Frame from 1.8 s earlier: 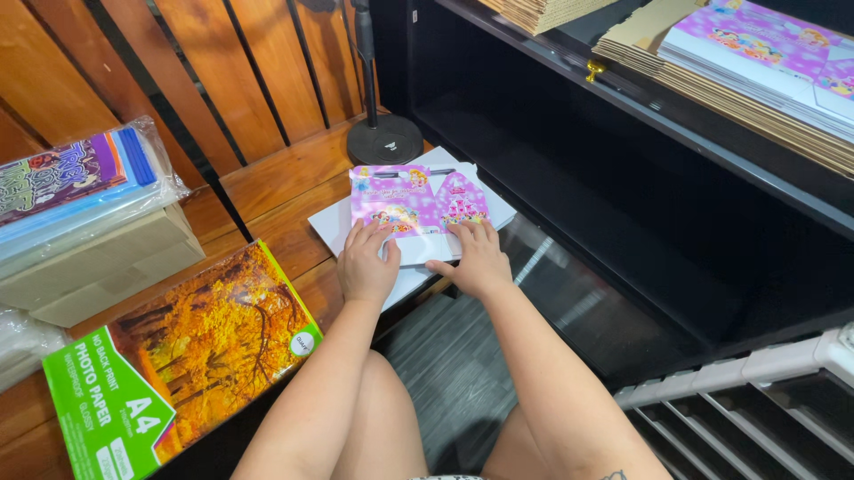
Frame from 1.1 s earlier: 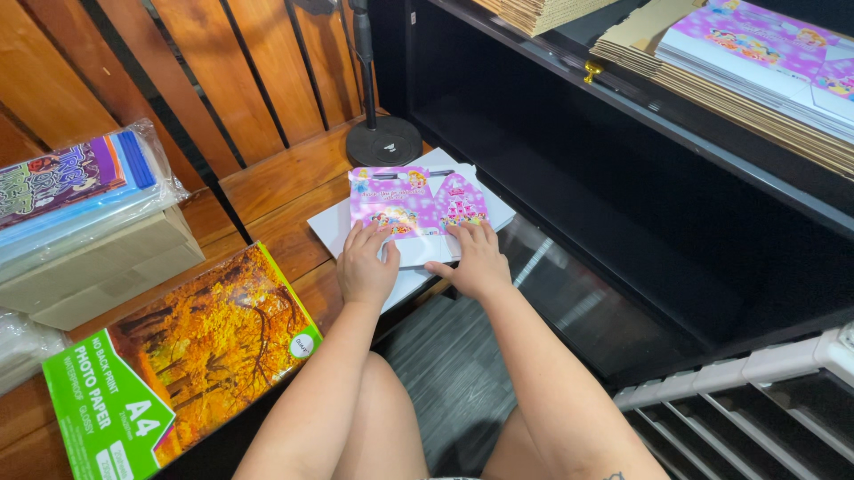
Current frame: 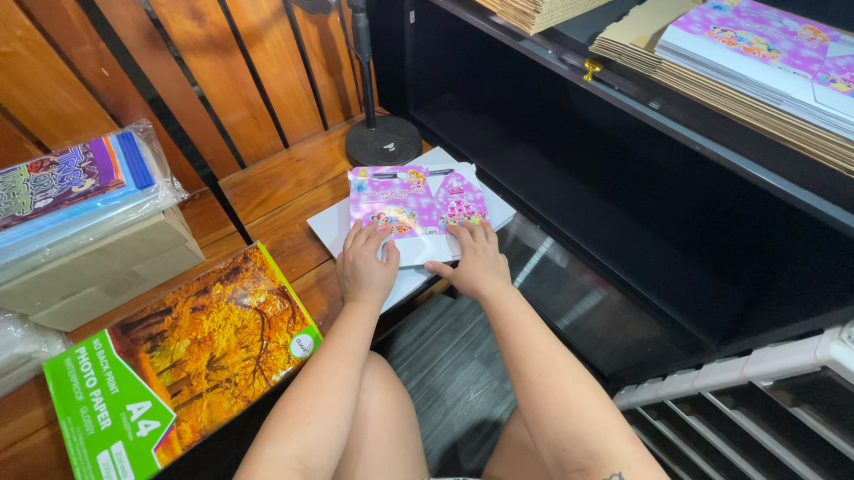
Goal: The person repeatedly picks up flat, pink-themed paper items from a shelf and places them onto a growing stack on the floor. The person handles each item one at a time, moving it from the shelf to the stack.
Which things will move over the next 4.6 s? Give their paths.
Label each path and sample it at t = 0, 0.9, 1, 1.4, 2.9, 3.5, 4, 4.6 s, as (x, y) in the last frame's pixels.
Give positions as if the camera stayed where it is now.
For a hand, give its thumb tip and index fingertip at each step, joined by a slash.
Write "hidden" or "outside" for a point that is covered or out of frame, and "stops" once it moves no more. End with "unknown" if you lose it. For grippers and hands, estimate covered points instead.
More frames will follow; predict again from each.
left hand: (391, 245)/(389, 232) (391, 245)/(389, 232) (391, 244)/(389, 231) (391, 244)/(389, 231) (391, 242)/(390, 231) (597, 82)/(591, 78) (679, 44)/(656, 34) (699, 48)/(678, 29)
right hand: (427, 263)/(449, 229) (426, 264)/(449, 229) (426, 263)/(449, 229) (426, 262)/(448, 228) (432, 256)/(450, 224) outside (837, 101)/outside outside

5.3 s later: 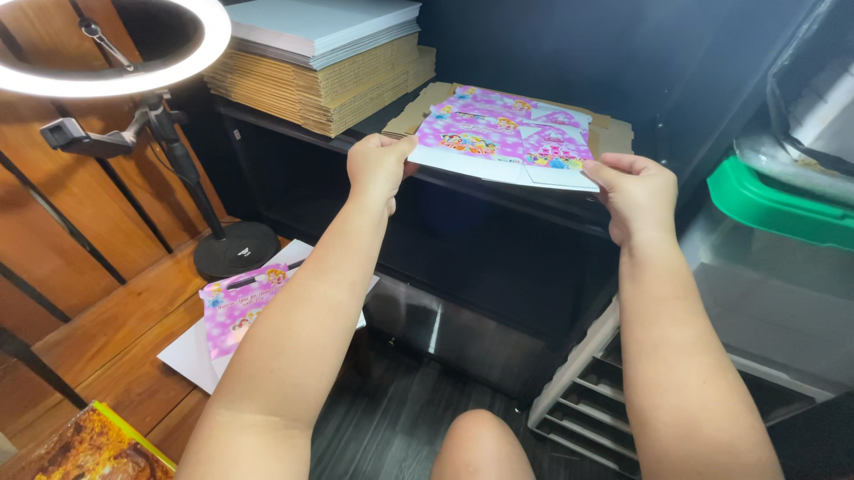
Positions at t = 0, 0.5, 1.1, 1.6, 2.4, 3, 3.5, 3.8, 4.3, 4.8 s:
flat pink princess gift box: (504, 149) (498, 150) (359, 181) (248, 265) (262, 307) (267, 308) (266, 307) (264, 306) (255, 308) (255, 308)
left hand: (417, 141)/(410, 146) (420, 154)/(403, 143) (275, 217)/(257, 199) (184, 319)/(164, 305) (223, 355)/(204, 346) (228, 358)/(208, 350) (229, 358)/(209, 349) (232, 350)/(211, 334) (264, 342)/(262, 336) (261, 344)/(260, 338)
right hand: (581, 163)/(602, 158) (572, 178)/(585, 170) (448, 203)/(461, 180) (338, 263)/(349, 246) (345, 301)/(350, 288) (348, 306)/(355, 295) (349, 305)/(357, 296) (345, 305)/(354, 289) (309, 324)/(313, 312) (309, 326)/(313, 315)

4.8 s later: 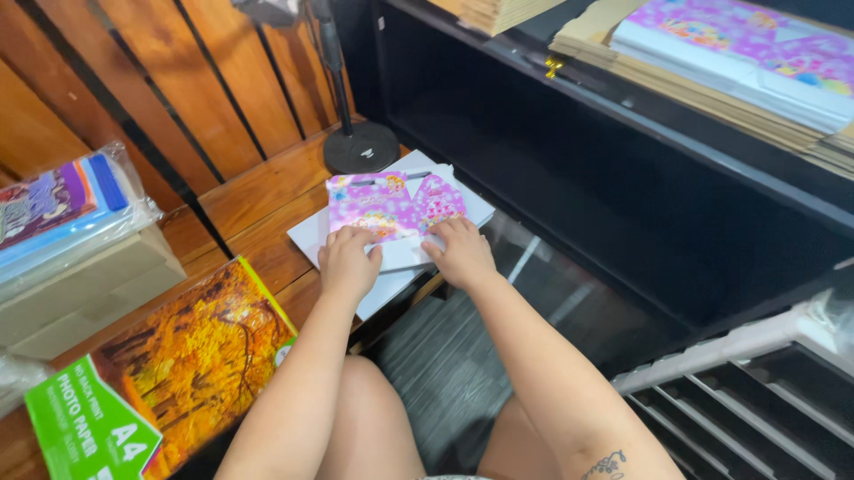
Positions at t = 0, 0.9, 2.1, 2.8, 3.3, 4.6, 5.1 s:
flat pink princess gift box: (741, 51) (741, 51) (732, 41) (719, 62) (718, 73) (414, 142) (401, 191)
left hand: (378, 249)/(377, 243) (603, 67)/(600, 70) (666, 17)/(643, 26) (640, 44)/(635, 33) (631, 66)/(626, 41) (328, 193)/(313, 166) (335, 230)/(323, 213)
right hand: (426, 244)/(430, 233) (853, 103)/outside (846, 95)/outside outside outside (504, 176)/(519, 158) (474, 208)/(484, 194)

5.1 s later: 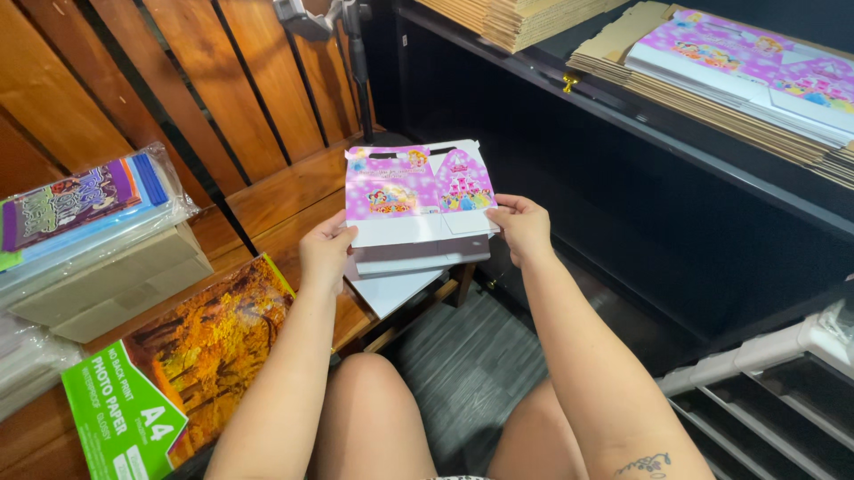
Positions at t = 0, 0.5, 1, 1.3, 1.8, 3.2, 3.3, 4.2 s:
flat pink princess gift box: (418, 193) (415, 215) (416, 217) (416, 216) (428, 218) stops
flat pink princess gift box: (747, 64) (747, 64) (747, 64) (747, 64) (747, 64) (747, 64) (747, 64) (724, 70)
left hand: (355, 228)/(345, 212) (360, 251)/(350, 236) (366, 255)/(352, 240) (362, 245)/(347, 231) (387, 249)/(372, 231) (553, 160)/(548, 134) (585, 142)/(578, 119) (666, 62)/(629, 55)
right hand: (485, 211)/(495, 198) (477, 233)/(486, 219) (476, 239)/(484, 228) (473, 233)/(481, 216) (449, 242)/(452, 234) (734, 155)/(766, 133) (780, 144)/(817, 123) (818, 127)/outside

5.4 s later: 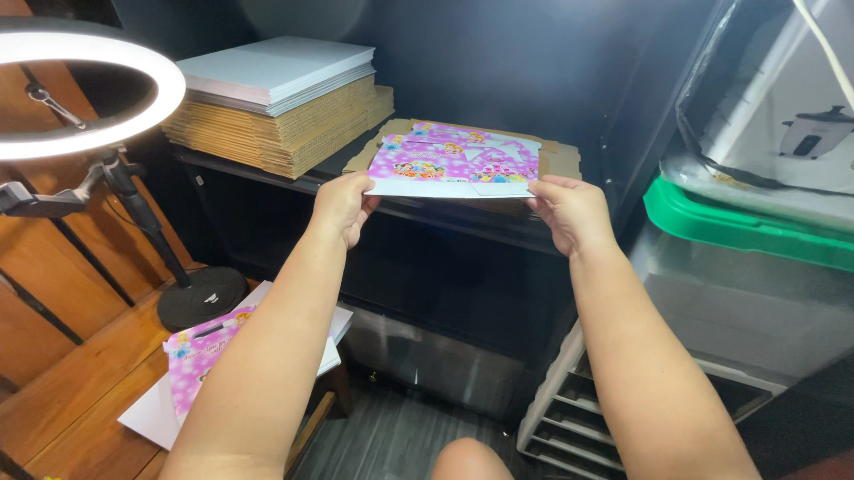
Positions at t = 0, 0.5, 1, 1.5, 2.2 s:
flat pink princess gift box: (454, 165) (430, 172) (295, 232) (232, 312) (259, 346)
left hand: (378, 186)/(372, 173) (344, 200)/(335, 178) (191, 299)/(176, 272) (151, 393)/(125, 371) (192, 410)/(176, 397)
right hand: (524, 185)/(544, 180) (506, 201)/(520, 184) (377, 250)/(388, 226) (309, 319)/(315, 295) (326, 347)/(328, 329)

